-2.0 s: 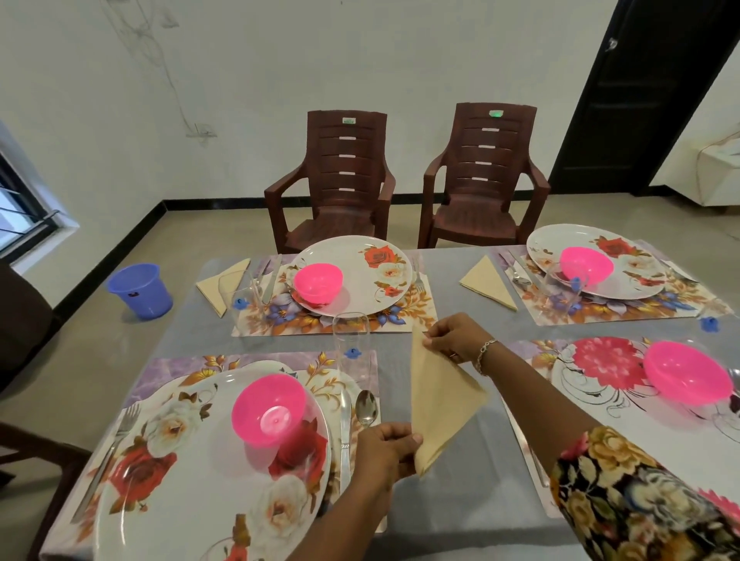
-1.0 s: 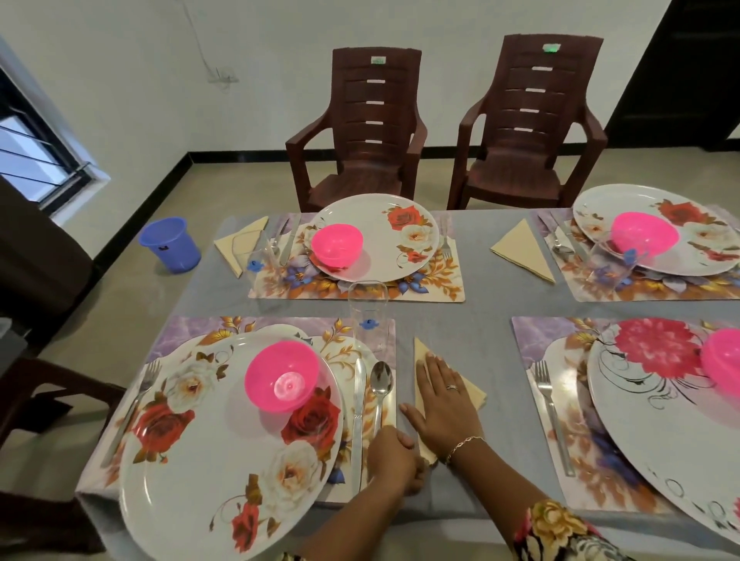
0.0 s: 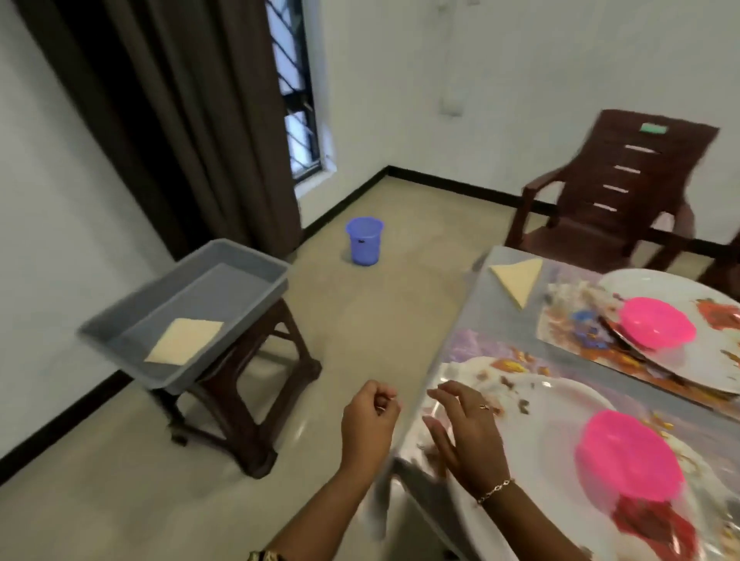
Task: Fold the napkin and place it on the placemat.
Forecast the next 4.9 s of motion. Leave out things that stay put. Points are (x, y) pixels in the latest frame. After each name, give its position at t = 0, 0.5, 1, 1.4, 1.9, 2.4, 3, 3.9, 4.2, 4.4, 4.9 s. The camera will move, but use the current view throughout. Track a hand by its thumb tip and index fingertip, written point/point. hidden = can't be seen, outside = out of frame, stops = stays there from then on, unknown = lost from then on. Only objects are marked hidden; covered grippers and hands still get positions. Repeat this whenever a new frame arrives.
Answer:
beige napkin: (184, 341) (184, 341) (184, 341) (189, 341) (199, 341) (206, 294) (298, 388) outside outside hidden hidden
left hand: (397, 399)/(396, 398) (238, 352)/(238, 356) (154, 329)/(153, 331) (156, 342)/(152, 350) (168, 341)/(162, 349) (171, 275)/(184, 271) (116, 365)/(221, 374) outside outside unknown
right hand: (430, 405)/(430, 392) (260, 347)/(264, 345) (200, 305)/(204, 305) (195, 318)/(200, 316) (205, 320)/(207, 321) (215, 312)/(205, 314) (310, 459)/(292, 446) outside unknown

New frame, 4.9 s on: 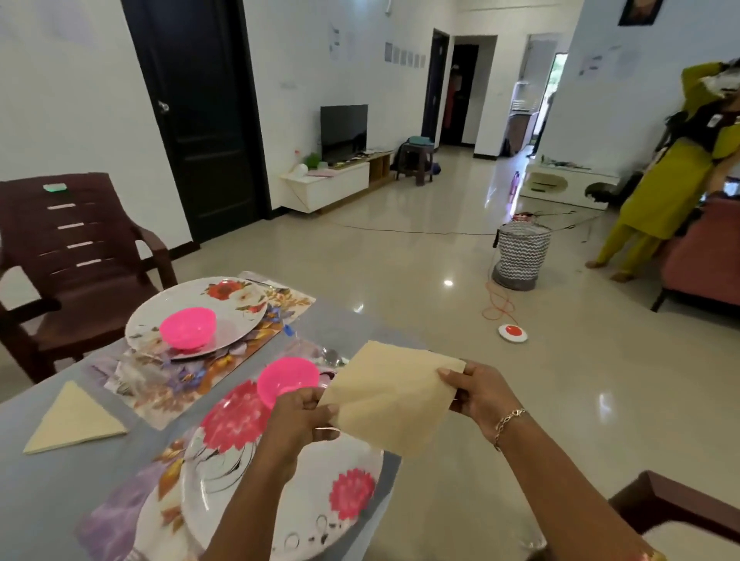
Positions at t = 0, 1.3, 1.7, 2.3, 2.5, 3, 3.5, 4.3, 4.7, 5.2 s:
beige napkin: (392, 397) (365, 290) (373, 271) (373, 277) (363, 282) (356, 286) (357, 284) (353, 293) (373, 300) (365, 326)
left hand: (332, 412)/(339, 405) (344, 309)/(348, 301) (371, 290)/(353, 285) (366, 266)/(371, 261) (355, 271)/(359, 266) (346, 278)/(349, 271) (360, 275)/(349, 269) (351, 278)/(353, 272) (370, 279)/(374, 275) (388, 336)/(395, 334)
right hand: (437, 373)/(433, 369) (380, 258)/(385, 252) (367, 238)/(373, 232) (360, 229)/(359, 236) (371, 240)/(368, 250) (377, 263)/(378, 266) (372, 257)/(377, 263) (371, 271)/(372, 272) (349, 266)/(355, 270) (339, 305)/(352, 294)

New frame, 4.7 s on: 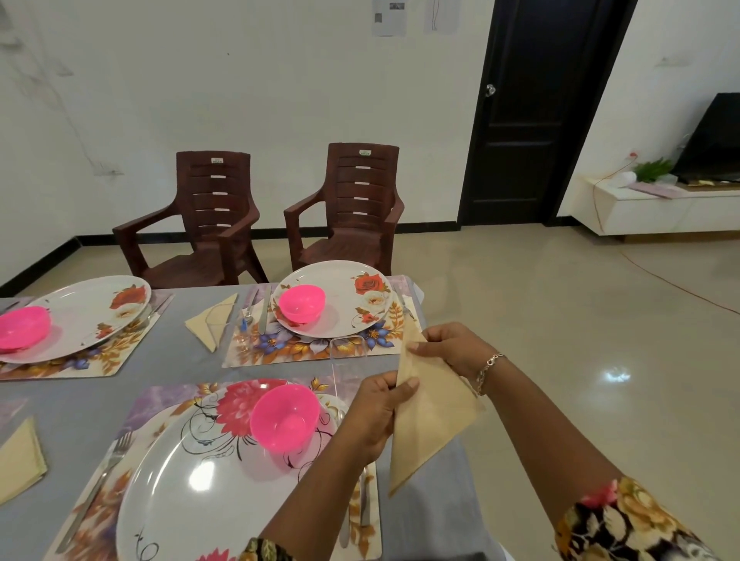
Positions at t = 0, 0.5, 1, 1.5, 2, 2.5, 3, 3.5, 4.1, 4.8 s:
beige napkin: (430, 407) (424, 425) (404, 443) (415, 427) (418, 439) stops
white plate with pink flowers: (235, 480) (235, 480) (235, 480) (235, 480) (235, 480) (235, 480) (242, 483) (251, 467) (253, 457) (265, 453)
left hand: (419, 380)/(430, 379) (409, 470)/(420, 478) (413, 491)/(419, 496) (406, 511)/(412, 530) (276, 498)/(280, 501) (161, 559)/(165, 539) outside/(173, 557) outside (175, 559)/(176, 498) outside/(172, 527)
right hand: (406, 344)/(411, 354) (402, 377)/(421, 377) (411, 412)/(397, 392) (378, 449)/(384, 409) (333, 457)/(350, 438) (258, 540)/(283, 528) outside/(263, 541) outside/(262, 527) outside/(262, 496) (212, 555)/(258, 517)

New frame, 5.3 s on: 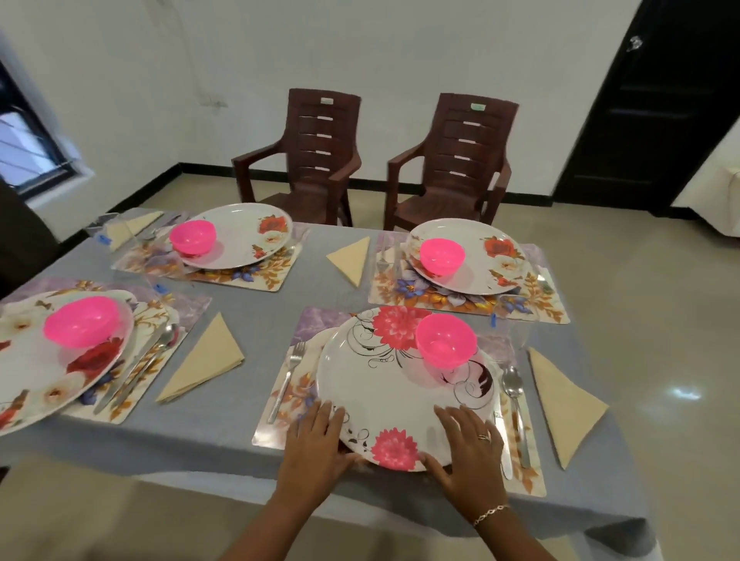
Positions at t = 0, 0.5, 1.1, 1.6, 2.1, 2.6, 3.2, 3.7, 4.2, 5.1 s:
white plate with roses: (49, 356) (49, 356) (49, 356) (56, 369) (66, 368) (64, 350) (75, 338) (83, 330) stops
left hand: (357, 499)/(335, 441) (166, 439)/(159, 437) outside outside outside/(2, 404) outside/(22, 363) outside/(36, 352) outside outside (83, 183)/(113, 176)
right hand: (420, 441)/(433, 418) (237, 429)/(244, 391) (38, 389)/(49, 363) outside/(16, 386) outside/(16, 400) outside/(22, 368) outside/(36, 359) outside outside (107, 181)/(123, 184)

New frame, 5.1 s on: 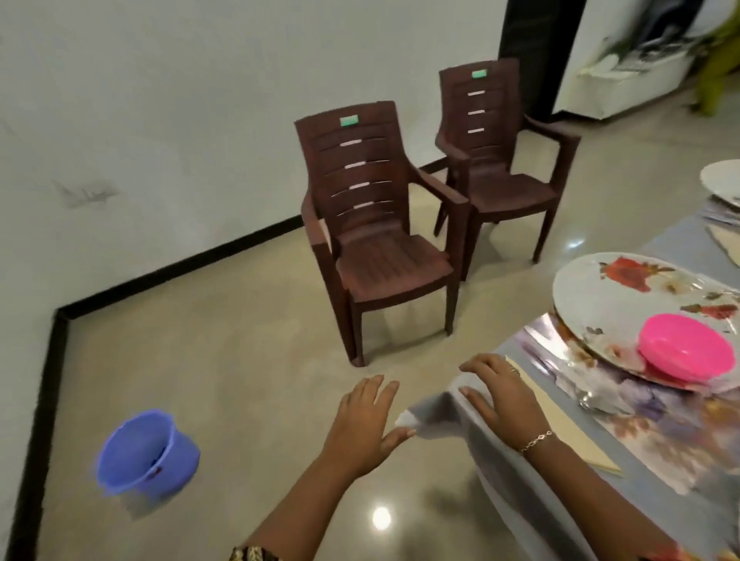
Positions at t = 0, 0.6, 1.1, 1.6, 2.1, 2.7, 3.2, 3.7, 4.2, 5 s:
white plate with roses: (653, 320) (653, 320) (653, 320) (631, 307) (629, 279) (654, 274) (662, 272) (738, 179) stops
white plate with roses: (724, 182) (724, 182) (724, 182) (724, 182) (724, 182) (724, 182) (724, 182) (724, 182) (724, 182) outside
left hand: (417, 425)/(397, 373) (401, 267)/(419, 252) (515, 235)/(543, 232) (573, 266)/(625, 269) (567, 242)/(618, 287) (585, 261)/(639, 299) (589, 274)/(647, 302) (662, 218)/(678, 235) (682, 164)/(695, 173) (705, 161)/outside
right hand: (463, 385)/(460, 370) (465, 273)/(474, 278) (564, 268)/(575, 274) (580, 271)/(611, 306) (563, 234)/(601, 301) (578, 240)/(622, 315) (584, 261)/(631, 319) (657, 223)/(667, 241) (698, 171)/(710, 179) (716, 161)/(724, 190)

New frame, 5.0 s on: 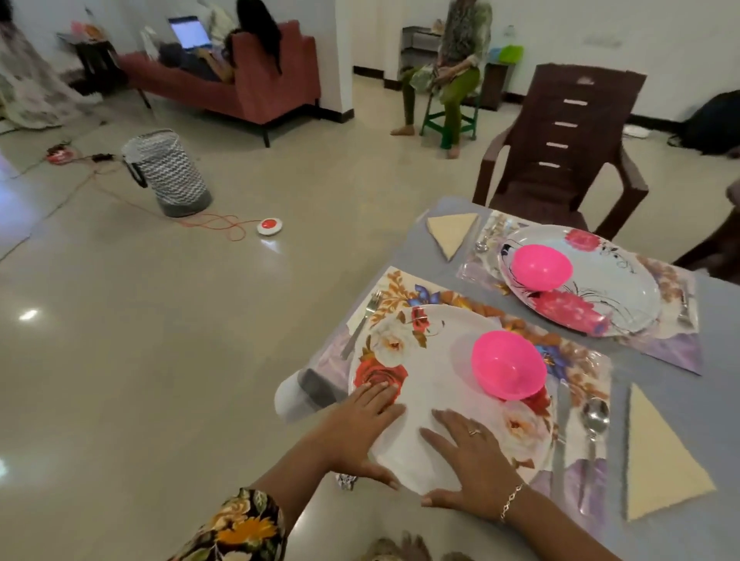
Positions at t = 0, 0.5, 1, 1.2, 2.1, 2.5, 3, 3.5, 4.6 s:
white plate with roses: (449, 399) (444, 389) (450, 371) (451, 369) (449, 364) (451, 362) (449, 366) stops
left hand: (401, 482)/(407, 396) (403, 456)/(406, 399) (404, 441)/(424, 370) (413, 433)/(414, 377) (401, 418)/(378, 359) (397, 422)/(369, 352) (390, 417)/(366, 356) (395, 411)/(366, 356) (465, 498)/(467, 418)
right hand: (417, 467)/(427, 440) (415, 455)/(435, 477) (418, 452)/(446, 403) (420, 432)/(452, 418) (448, 447)/(502, 431) (454, 446)/(524, 441) (457, 462)/(520, 446) (461, 453)/(517, 445) (509, 551)/(532, 539)

